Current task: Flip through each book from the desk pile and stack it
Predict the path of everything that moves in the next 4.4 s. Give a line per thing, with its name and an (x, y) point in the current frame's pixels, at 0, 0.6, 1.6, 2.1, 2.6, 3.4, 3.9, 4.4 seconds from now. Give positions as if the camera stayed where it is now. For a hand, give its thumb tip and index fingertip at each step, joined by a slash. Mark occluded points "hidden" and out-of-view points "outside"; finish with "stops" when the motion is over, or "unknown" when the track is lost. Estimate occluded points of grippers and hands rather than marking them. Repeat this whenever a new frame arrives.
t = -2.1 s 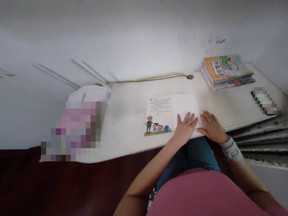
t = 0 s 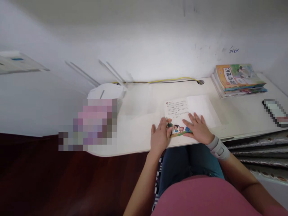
yellow storybook in a clear sleeve: (188, 115) (190, 114) (190, 113) (192, 113) (192, 113) (194, 113) stops
left hand: (170, 127)/(166, 118) (179, 122)/(172, 112) (179, 124)/(172, 115) (181, 126)/(174, 116) (179, 125)/(175, 117) stops

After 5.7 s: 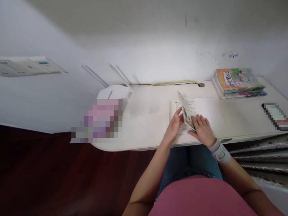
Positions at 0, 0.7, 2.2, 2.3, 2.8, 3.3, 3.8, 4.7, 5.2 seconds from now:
yellow storybook in a clear sleeve: (194, 116) (200, 116) (205, 116) stops
left hand: (177, 115)/(183, 108) (186, 123)/(182, 114) (184, 126)/(181, 117) (184, 126)/(181, 117) (187, 128)/(184, 119) (190, 128)/(182, 116) (187, 115)/(184, 107) unknown
right hand: (188, 130)/(192, 117) (230, 123)/(241, 112) (195, 133)/(194, 121) (194, 134)/(193, 122) (187, 107)/(186, 98) (189, 107)/(189, 103) (189, 106)/(190, 104) (189, 108)/(190, 106) (189, 109)/(188, 106)

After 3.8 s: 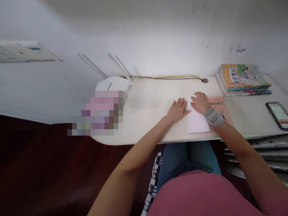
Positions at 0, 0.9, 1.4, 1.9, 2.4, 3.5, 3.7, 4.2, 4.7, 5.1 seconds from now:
yellow storybook in a clear sleeve: (208, 114) (208, 115) (208, 115) (208, 115) (207, 115) (206, 114) (204, 115) (204, 116) stops
right hand: (192, 102)/(192, 100) (191, 104)/(193, 102) (192, 105)/(190, 102) (190, 106)/(186, 101) (188, 109)/(183, 100) (200, 124)/(198, 109) (197, 127)/(197, 110) (192, 127)/(194, 112) (196, 120)/(199, 107) (192, 122)/(198, 109)

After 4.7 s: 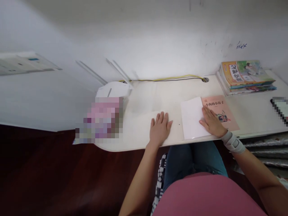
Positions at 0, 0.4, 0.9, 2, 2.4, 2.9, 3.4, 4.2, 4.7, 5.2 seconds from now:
yellow storybook in a clear sleeve: (206, 116) (205, 116) (204, 116) (197, 125) (206, 115) (201, 116) (200, 112) stops
left hand: (171, 122)/(167, 114) (170, 121)/(165, 114) (170, 121)/(165, 114) (161, 126)/(160, 133) (198, 118)/(190, 104) (185, 102)/(183, 105) (183, 97)/(183, 98) (200, 105)/(194, 99) (199, 110)/(195, 98) (196, 106)/(193, 99)
right hand: (199, 121)/(201, 107) (196, 123)/(200, 109) (196, 125)/(199, 111) (193, 146)/(189, 132) (216, 117)/(215, 112) (220, 107)/(221, 110) (214, 98)/(213, 97) (211, 96)/(209, 91) unknown

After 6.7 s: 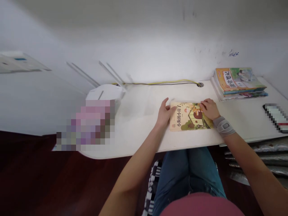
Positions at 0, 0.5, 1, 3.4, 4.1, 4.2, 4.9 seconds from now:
yellow storybook in a clear sleeve: (191, 116) (189, 115) (191, 117) (237, 78) (238, 80) stops
left hand: (175, 107)/(168, 99) (175, 108)/(172, 108) unknown
right hand: (200, 105)/(200, 104) (204, 103)/(203, 102) (204, 100)/(208, 106) (206, 102)/(205, 103) (207, 102)/(207, 105) stops

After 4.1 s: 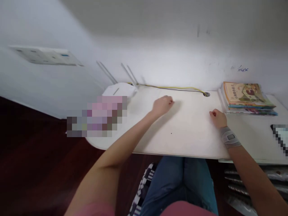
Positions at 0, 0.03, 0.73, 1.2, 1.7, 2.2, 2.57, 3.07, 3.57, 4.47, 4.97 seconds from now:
pink book: (105, 112) (105, 112) (105, 112) (105, 112) (105, 112) (105, 112) (105, 112) (104, 114) (129, 116) (167, 119) (166, 121)
clear plastic book sleeve: (148, 101) (148, 101) (147, 105) (186, 110) (186, 126) (181, 129) stops
left hand: (173, 103)/(173, 104) (166, 103)/(166, 104) (142, 109)/(142, 111) (180, 112)/(186, 103) (154, 133)/(158, 128) (154, 136)/(158, 132) (126, 121)/(125, 112) (110, 123)/(108, 118) unknown
right hand: (211, 112)/(211, 116) (211, 112)/(211, 116) (212, 112)/(213, 116) (186, 124)/(199, 109) (199, 140)/(200, 130) (202, 139)/(202, 130) (211, 137)/(212, 129) (203, 140)/(203, 133) (202, 140)/(201, 132) (202, 140)/(201, 132) (176, 143)/(175, 133)

